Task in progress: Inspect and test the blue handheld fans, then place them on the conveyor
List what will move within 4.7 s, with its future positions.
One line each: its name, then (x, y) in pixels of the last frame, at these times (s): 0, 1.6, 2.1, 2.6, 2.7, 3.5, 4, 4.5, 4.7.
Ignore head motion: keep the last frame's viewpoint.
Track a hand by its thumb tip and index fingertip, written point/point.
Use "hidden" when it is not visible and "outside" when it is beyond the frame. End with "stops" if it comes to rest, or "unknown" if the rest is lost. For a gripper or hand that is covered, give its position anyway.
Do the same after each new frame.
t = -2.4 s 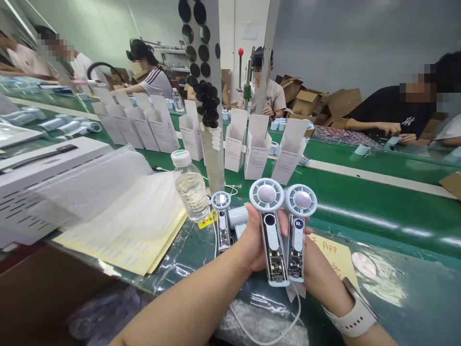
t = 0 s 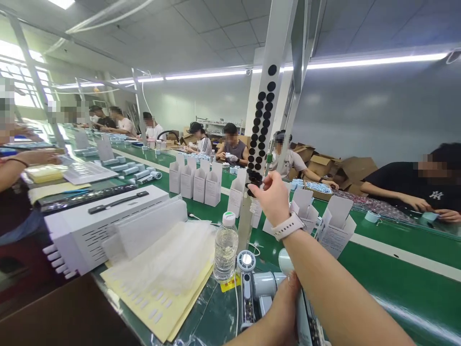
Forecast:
light blue handheld fan: (303, 303) hidden hidden (295, 278) (291, 274) (292, 269) (286, 264) (295, 272) (294, 273)
light blue handheld fan: (288, 263) hidden hidden (312, 278) (311, 279) (306, 271) (305, 260) (313, 269) (312, 269)
right hand: (250, 186)/(264, 185) (393, 251)/(396, 250) (386, 244)/(391, 241) (317, 312)/(310, 292) (305, 315)/(296, 289) (324, 326)/(310, 302) (314, 345)/(309, 343) (303, 335)/outside (305, 331)/outside

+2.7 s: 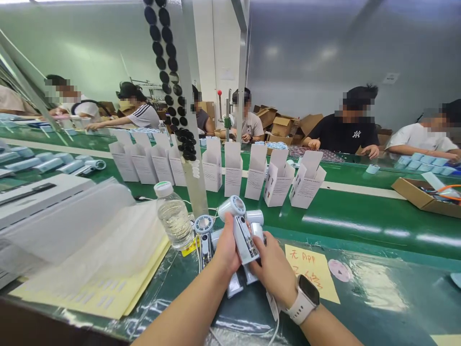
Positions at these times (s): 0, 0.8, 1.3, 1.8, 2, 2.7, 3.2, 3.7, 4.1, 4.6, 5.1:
light blue handheld fan: (239, 228) (238, 224) (227, 221) (234, 226) (234, 227) (230, 227) (230, 223) (243, 229) (276, 282) (273, 287) (261, 246)
light blue handheld fan: (256, 227) (251, 222) (245, 214) (250, 218) (250, 219) (246, 220) (245, 217) (255, 226) (291, 297) (290, 300) (277, 240)
white wiping cloth: (274, 304) (274, 304) (274, 304) (274, 304) (274, 304) (274, 304) (274, 304) (281, 262) (306, 249) (295, 249) (287, 256)
white charging cable: (274, 334) (274, 334) outside outside outside (249, 345) (261, 341) (270, 328) stops
left hand: (228, 211)/(247, 224) (229, 210)/(245, 214) (212, 209)/(237, 218) (218, 215)/(242, 227) (218, 215)/(242, 228) (212, 215)/(238, 226) (213, 216)/(237, 223) (234, 215)/(250, 229) (278, 247)/(294, 281) (285, 252)/(294, 282) (258, 234)/(271, 246)
right hand: (255, 254)/(249, 237) (267, 257)/(258, 243) (256, 274)/(253, 273) (245, 271)/(251, 287) (246, 268)/(253, 283) (253, 252)/(257, 273) (267, 259)/(272, 278) (284, 250)/(276, 255) (298, 236)/(288, 216) (290, 235)/(280, 242) (280, 236)/(274, 220)

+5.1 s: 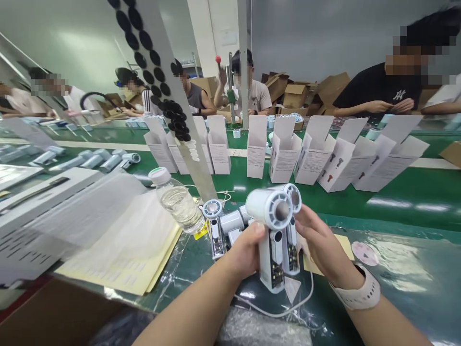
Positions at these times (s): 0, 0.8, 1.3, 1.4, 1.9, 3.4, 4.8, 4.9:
light blue handheld fan: (271, 235) (285, 255) (287, 270) (285, 272) (264, 234) (262, 206) (268, 212) (267, 213)
light blue handheld fan: (291, 229) (300, 272) (298, 296) (294, 296) (291, 240) (303, 210) (298, 215) (298, 215)
white wiping cloth: (303, 244) (322, 239) (326, 262) (322, 256) (325, 212) (285, 225) stops
left hand: (266, 223)/(283, 234) (275, 216)/(295, 257) (293, 231)/(315, 264) (293, 230)/(316, 264) (249, 205)/(273, 243) (279, 221)/(267, 207) (279, 220)/(273, 211) (278, 220)/(273, 211)
right hand: (293, 221)/(286, 202) (317, 216)/(311, 214) (306, 257)/(289, 231) (309, 247)/(289, 231) (321, 200)/(311, 195) (296, 225)/(294, 218) (293, 220)/(289, 218) (293, 220)/(290, 218)

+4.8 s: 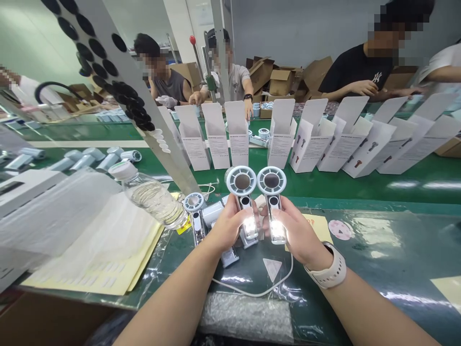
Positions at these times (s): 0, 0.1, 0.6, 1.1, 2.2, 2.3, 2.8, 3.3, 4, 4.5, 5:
light blue handheld fan: (245, 202) (244, 202) (246, 204) (251, 207) (260, 210) (260, 210) (258, 211) (254, 208) (206, 225) (208, 197) (222, 203)
light blue handheld fan: (274, 202) (274, 202) (276, 201) (285, 206) (295, 209) (295, 210) (289, 212) (299, 206) (357, 260) (328, 200) (354, 205)
left hand: (255, 208)/(251, 200) (255, 208)/(251, 200) (242, 195)/(240, 198) (246, 207)/(248, 195) (258, 214)/(256, 199) (258, 217)/(255, 200) (254, 209)/(253, 205) (261, 224)/(258, 201) (217, 220)/(232, 205) (236, 200)/(231, 192) unknown
right hand: (269, 207)/(267, 206) (269, 207)/(267, 205) (281, 191)/(264, 202) (292, 197)/(275, 198) (300, 194)/(288, 188) (296, 196)/(287, 189) (285, 204)/(275, 200) (281, 219)/(280, 190) (299, 230)/(308, 203) (297, 206)/(299, 195) (308, 212)/(306, 198)

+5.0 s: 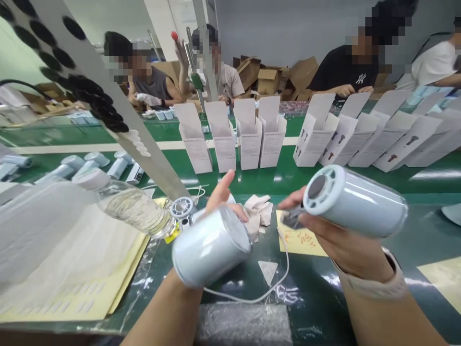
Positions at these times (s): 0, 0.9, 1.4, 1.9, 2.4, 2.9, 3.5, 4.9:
light blue handheld fan: (213, 208) (245, 220) (243, 216) (394, 215) (427, 207) stops
light blue handheld fan: (349, 203) (260, 226) (261, 218) (417, 211) outside hidden hidden hidden
light blue handheld fan: (210, 242) (210, 242) (210, 242) (210, 242) (211, 254) (166, 275) (234, 232) (235, 202)
light blue handheld fan: hidden hidden hidden (236, 224) (236, 221) (239, 238) (229, 234) (221, 206)
white charging cable: (258, 300) (258, 300) (258, 300) (258, 300) (258, 300) (258, 300) (258, 300) (256, 323)
right hand: (302, 213)/(299, 198) (254, 215)/(260, 190) (235, 246)/(263, 192) (398, 216)/(406, 189) (454, 212)/(458, 197) (223, 234)/(226, 227) (219, 247)/(238, 203) (246, 259)/(248, 257)

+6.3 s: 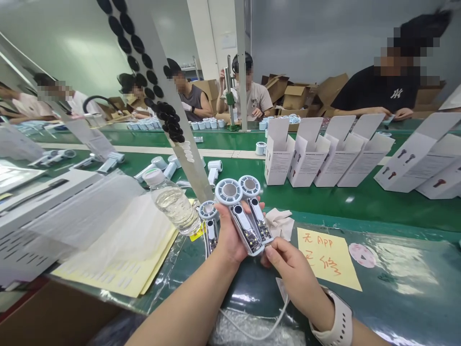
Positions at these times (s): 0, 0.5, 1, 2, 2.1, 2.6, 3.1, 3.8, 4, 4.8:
light blue handheld fan: (256, 208) (259, 208) (296, 203) (295, 217) (296, 217) (297, 224) (298, 221) (302, 224) (302, 224) (308, 230)
light blue handheld fan: (238, 215) (242, 216) (250, 215) (265, 213) (264, 213) (264, 214) (265, 214) (266, 219) (270, 220) (264, 220)
white charging cable: (263, 337) (271, 336) (272, 325) stops
right hand: (264, 244)/(267, 264) (269, 241)/(271, 264) (292, 229)/(287, 210) (290, 229)/(287, 219) (289, 229)/(287, 219) (292, 229)/(286, 220) (292, 224)/(288, 221) (309, 210)/(288, 224) (309, 211)/(288, 217) (312, 215)/(302, 217)

